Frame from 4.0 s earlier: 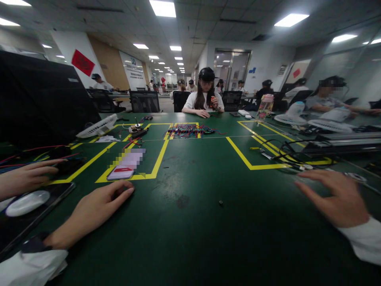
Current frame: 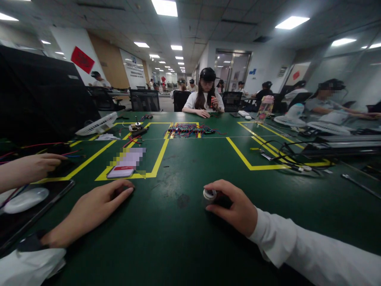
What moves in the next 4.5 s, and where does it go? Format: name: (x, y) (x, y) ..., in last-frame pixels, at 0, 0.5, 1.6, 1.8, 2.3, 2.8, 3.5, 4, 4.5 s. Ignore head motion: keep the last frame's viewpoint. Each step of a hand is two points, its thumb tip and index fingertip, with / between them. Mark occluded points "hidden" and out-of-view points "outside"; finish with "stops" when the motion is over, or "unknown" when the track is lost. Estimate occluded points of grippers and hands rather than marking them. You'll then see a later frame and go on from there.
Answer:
small silver cylindrical motor: (209, 198) (208, 198) (208, 198) (208, 198) (216, 183) (225, 174) (225, 173) (289, 171) (338, 181)
right hand: (209, 209)/(206, 189) (211, 198)/(206, 188) (220, 201)/(219, 201) (222, 200)/(219, 195) (217, 184)/(212, 173) (226, 165)/(219, 171) (226, 164)/(220, 171) (283, 171)/(290, 160) (318, 176)/(335, 166)

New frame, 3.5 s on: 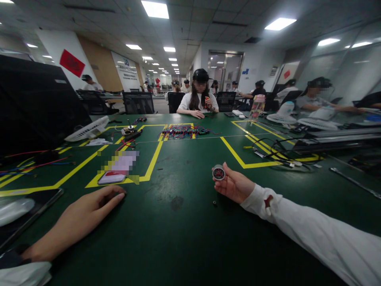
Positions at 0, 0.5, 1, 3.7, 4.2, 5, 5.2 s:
small silver cylindrical motor: (218, 173) (281, 167) (326, 174) (326, 174) (284, 170) (207, 185) (208, 186)
right hand: (219, 164)/(214, 171) (274, 167)/(281, 157) (308, 171)/(323, 160) (320, 170)/(343, 156) (281, 174)/(287, 161) (210, 177)/(206, 182) (209, 183)/(215, 180)

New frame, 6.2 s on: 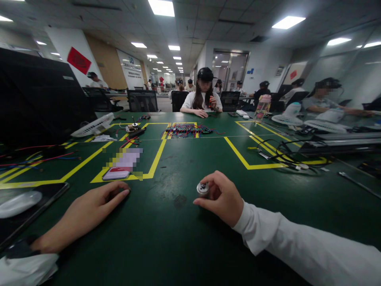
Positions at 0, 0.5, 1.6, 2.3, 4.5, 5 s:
small silver cylindrical motor: (203, 192) (202, 194) (205, 191) (327, 177) stops
right hand: (195, 202)/(202, 184) (202, 183)/(202, 182) (201, 200)/(201, 182) (317, 176)/(331, 177) (333, 171)/(338, 171) unknown

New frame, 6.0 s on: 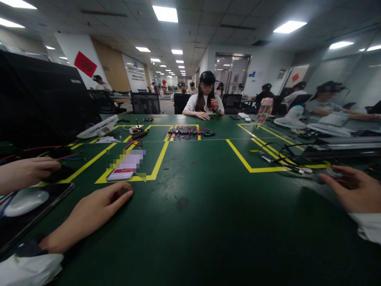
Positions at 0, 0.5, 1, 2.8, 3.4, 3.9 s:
small silver cylindrical motor: (327, 176) (213, 195) (210, 197) hidden (340, 181) (340, 181)
right hand: (317, 177)/(329, 169) (209, 202)/(212, 187) (213, 186)/(211, 185) unknown

